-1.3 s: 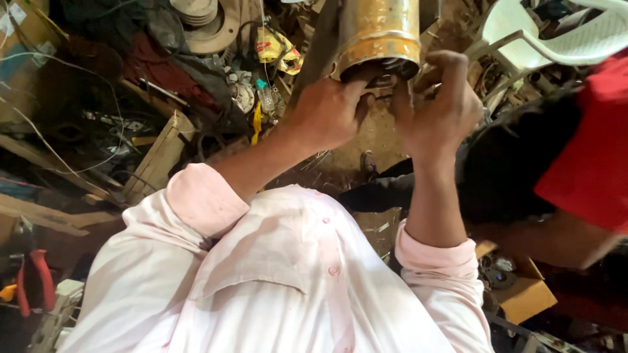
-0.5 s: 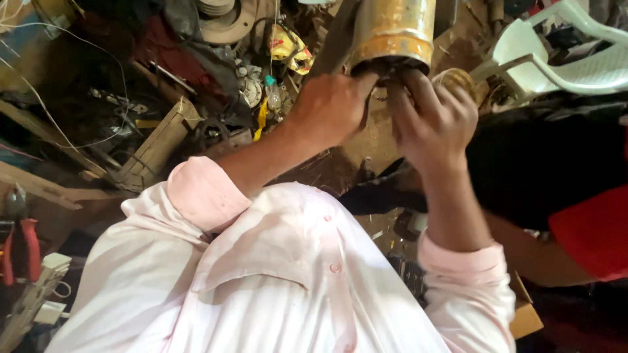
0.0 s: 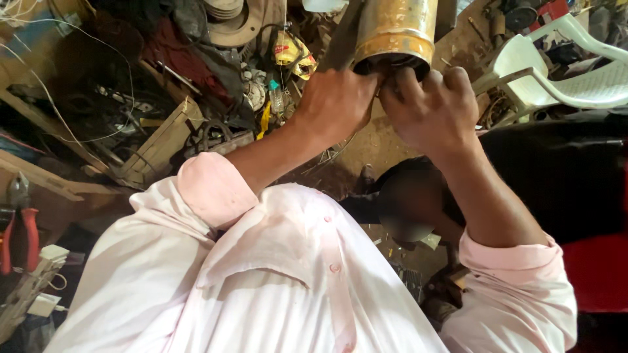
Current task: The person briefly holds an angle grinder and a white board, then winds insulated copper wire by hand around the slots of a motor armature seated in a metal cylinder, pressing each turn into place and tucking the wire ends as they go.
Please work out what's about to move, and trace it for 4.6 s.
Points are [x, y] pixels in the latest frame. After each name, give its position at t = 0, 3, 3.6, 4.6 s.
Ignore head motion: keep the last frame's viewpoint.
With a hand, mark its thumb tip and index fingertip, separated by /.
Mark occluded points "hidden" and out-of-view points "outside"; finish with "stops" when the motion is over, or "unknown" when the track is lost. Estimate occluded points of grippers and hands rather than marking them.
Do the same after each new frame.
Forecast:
thin copper winding wire: [380, 83] hidden [388, 111] [384, 72]
right hand: [398, 94]/[397, 85] [362, 124]/[403, 88] [396, 118]/[422, 103] [417, 49]/[437, 36]

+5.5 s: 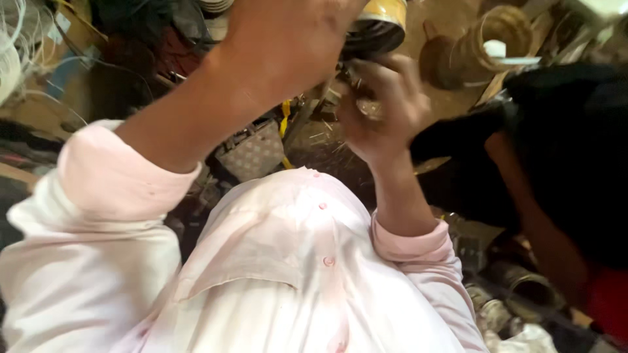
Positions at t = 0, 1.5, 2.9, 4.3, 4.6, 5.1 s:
left hand: [333, 21]/[348, 2] outside outside [316, 9]/outside [321, 19]/outside [297, 33]/[303, 25]
right hand: [354, 65]/[360, 57] [364, 36]/[374, 40] [321, 79]/[342, 64] [317, 77]/[336, 60] [338, 65]/[355, 28] [309, 60]/[327, 52]

